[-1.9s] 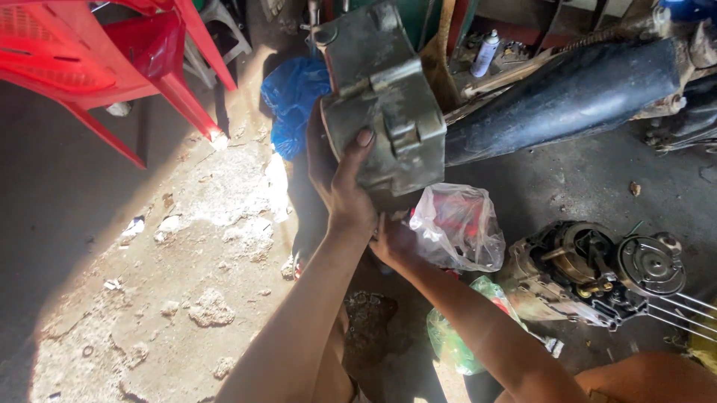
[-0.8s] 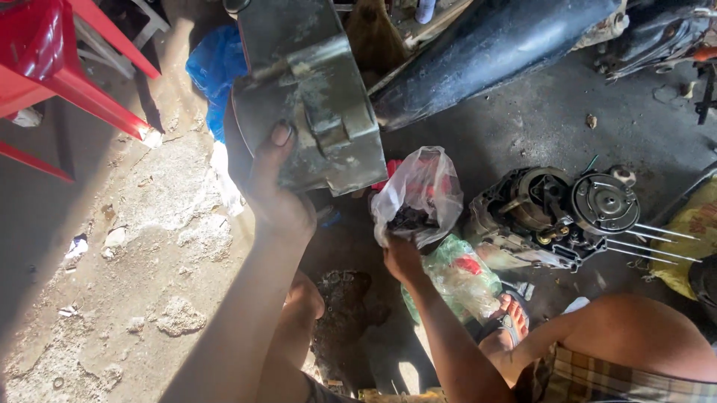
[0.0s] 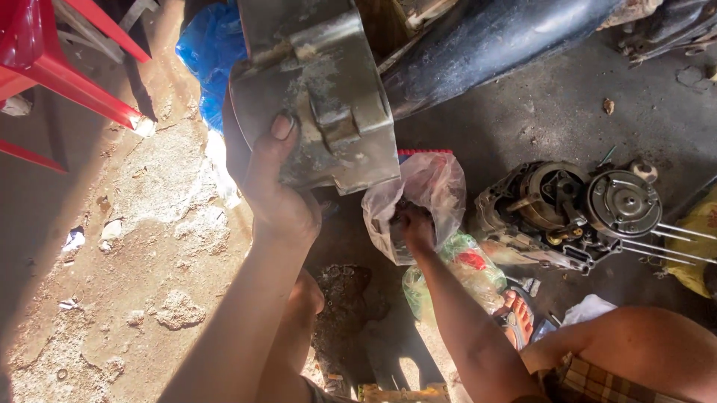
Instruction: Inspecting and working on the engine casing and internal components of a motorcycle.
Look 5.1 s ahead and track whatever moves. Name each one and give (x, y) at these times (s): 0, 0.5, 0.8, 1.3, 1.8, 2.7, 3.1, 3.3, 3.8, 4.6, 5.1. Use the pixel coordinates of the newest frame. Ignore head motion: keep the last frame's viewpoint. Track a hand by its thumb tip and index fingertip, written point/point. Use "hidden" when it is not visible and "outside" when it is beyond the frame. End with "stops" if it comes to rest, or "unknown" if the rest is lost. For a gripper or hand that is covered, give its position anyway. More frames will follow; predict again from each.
gray metal engine cover: (314, 92) (331, 77) (343, 69) (446, 124) (516, 372) (478, 369) (473, 367) (475, 367) (473, 374) (483, 386) (487, 389)
translucent white plastic bag of parts: (414, 205) (426, 202) (424, 206) (437, 215) stops
small black seal ring: hidden hidden hidden hidden hidden (524, 282) (527, 291) (526, 307) (494, 309) (507, 321) (514, 329)
left hand: (278, 131)/(248, 64) (301, 127)/(267, 60) (313, 121)/(290, 53) (391, 189)/(358, 78) outside (486, 333)/(441, 249) (488, 321)/(451, 252) (486, 323)/(462, 258) (472, 304)/(468, 260) (495, 330)/(481, 269) (518, 356)/(478, 273)
right hand: (405, 213)/(405, 211) (402, 203)/(403, 202) (412, 213)/(414, 211) (481, 203)/(479, 196) (617, 264)/(603, 257) (535, 285)/(519, 276) (543, 297)/(541, 284) (541, 317)/(536, 304) (515, 315)/(516, 299) (522, 329)/(523, 315) (526, 335)/(512, 292)

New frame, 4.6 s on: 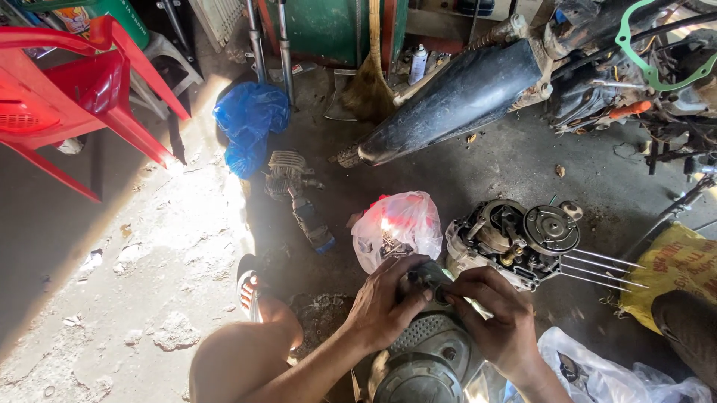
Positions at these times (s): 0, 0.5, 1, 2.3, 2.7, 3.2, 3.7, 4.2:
left hand: (428, 295)/(423, 258) (442, 310)/(422, 262) (444, 315)/(419, 264) (439, 321)/(419, 272) (434, 326)/(419, 278) (417, 276)/(410, 260) (419, 280)/(408, 259) (422, 284)/(407, 259)
right hand: (453, 301)/(451, 288) (456, 307)/(448, 278) (454, 310)/(449, 276) (449, 321)/(442, 281) (447, 321)/(443, 286) (442, 321)/(446, 299) (435, 317)/(437, 303) (439, 318)/(438, 299)

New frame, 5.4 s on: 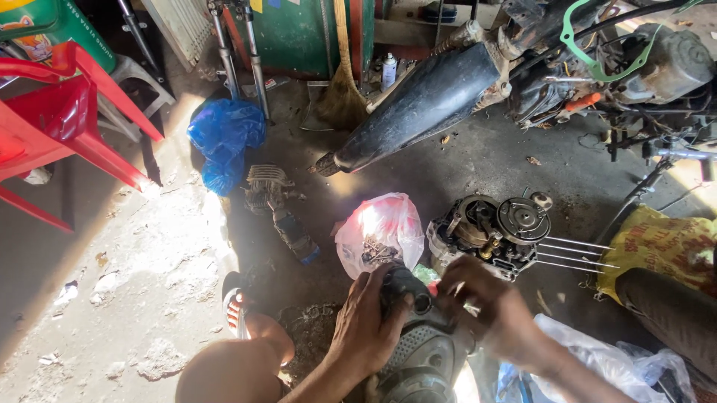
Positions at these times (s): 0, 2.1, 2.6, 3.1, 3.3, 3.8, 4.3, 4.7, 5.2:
gray metal engine cover: (418, 345) (391, 296) (379, 285) (371, 282) stops
blue-handled utility knife: hidden hidden hidden (419, 306) (421, 304) (405, 294) (399, 274) (397, 270) (402, 266)
left hand: (409, 297)/(392, 263) (387, 294)/(388, 286) (364, 263)/(369, 264) (357, 257)/(361, 265) (357, 256)/(363, 258) (357, 260)/(362, 264) (353, 254)/(359, 270) (355, 251)/(358, 270) (349, 247)/(358, 253)
right hand: (450, 300)/(443, 291) (505, 338)/(497, 342) (453, 307)/(441, 285) (411, 313)/(409, 277) (408, 314)/(408, 294) (406, 304)/(403, 303) (404, 289)/(421, 294) (408, 291)/(418, 280) (409, 279)/(409, 275)

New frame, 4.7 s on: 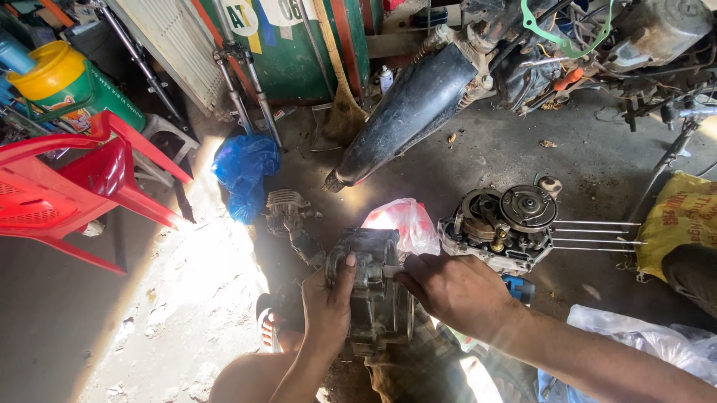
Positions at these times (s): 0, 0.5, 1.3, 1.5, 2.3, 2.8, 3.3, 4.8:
blue-handled utility knife: (397, 272) (400, 268) (401, 259) hidden hidden hidden hidden (400, 292)
left hand: (351, 259)/(359, 277) (344, 256)/(356, 260) (347, 250)/(360, 254) (349, 246)/(361, 246) (351, 250)/(362, 260) (354, 252)/(363, 260) (356, 248)/(367, 259) (357, 270)/(361, 288)
right hand: (407, 290)/(419, 279) (406, 279)/(409, 276) (425, 275)/(406, 256) (418, 263)/(399, 249) (422, 274)/(405, 252) (403, 273)/(396, 260) (414, 262)/(403, 250) (403, 295)/(414, 311)

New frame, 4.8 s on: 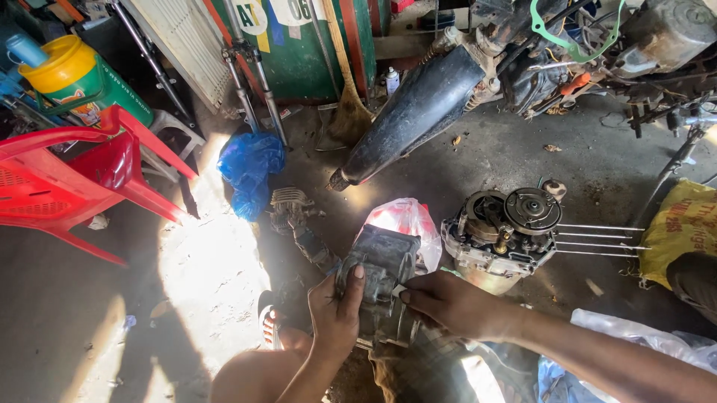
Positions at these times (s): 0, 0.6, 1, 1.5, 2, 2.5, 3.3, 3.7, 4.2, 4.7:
gray metal engine cover: (379, 282) (379, 288) (382, 286) (388, 292) (386, 292) (388, 312) (374, 231) (334, 200) (350, 167) (344, 166)
blue-handled utility knife: (401, 292) (400, 306) (421, 336) (450, 378) hidden hidden (429, 295) hidden hidden hidden
left hand: (359, 269)/(362, 287) (358, 278)/(357, 298) (360, 282)/(359, 300) (361, 293)/(362, 303) (356, 292)/(351, 310) (311, 349)/(302, 323) (319, 260)/(323, 262) (243, 250)/(262, 225) (258, 216)/(281, 211) (266, 217)/(277, 210)
right hand: (405, 295)/(415, 311) (406, 310)/(407, 321) (412, 318)/(419, 319) (413, 335)/(421, 364) (433, 363)/(424, 309) (468, 305)/(473, 273) (429, 238)/(428, 204) (435, 257)/(412, 267) (350, 269)/(350, 265) (339, 265)/(346, 263)

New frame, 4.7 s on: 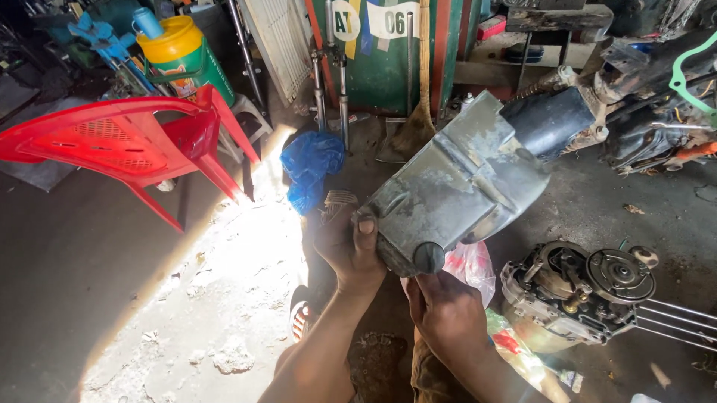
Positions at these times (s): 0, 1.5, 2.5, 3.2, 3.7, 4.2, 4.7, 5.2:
gray metal engine cover: (454, 185) (458, 203) (460, 219) (459, 214) (463, 227) (456, 217) stops
left hand: (366, 219)/(365, 212) (356, 241)/(360, 215) (354, 250)/(368, 232) (335, 249)/(364, 215) (355, 258)/(368, 233) (327, 250)/(354, 212) (350, 249)/(370, 221) (339, 248)/(359, 216)
right hand: (410, 282)/(418, 282) (402, 287)/(410, 292) (400, 294)/(406, 296) (410, 291)/(398, 297) (410, 292)/(410, 284) (410, 288)/(405, 302) (407, 299)/(418, 292) (409, 297)/(405, 312)

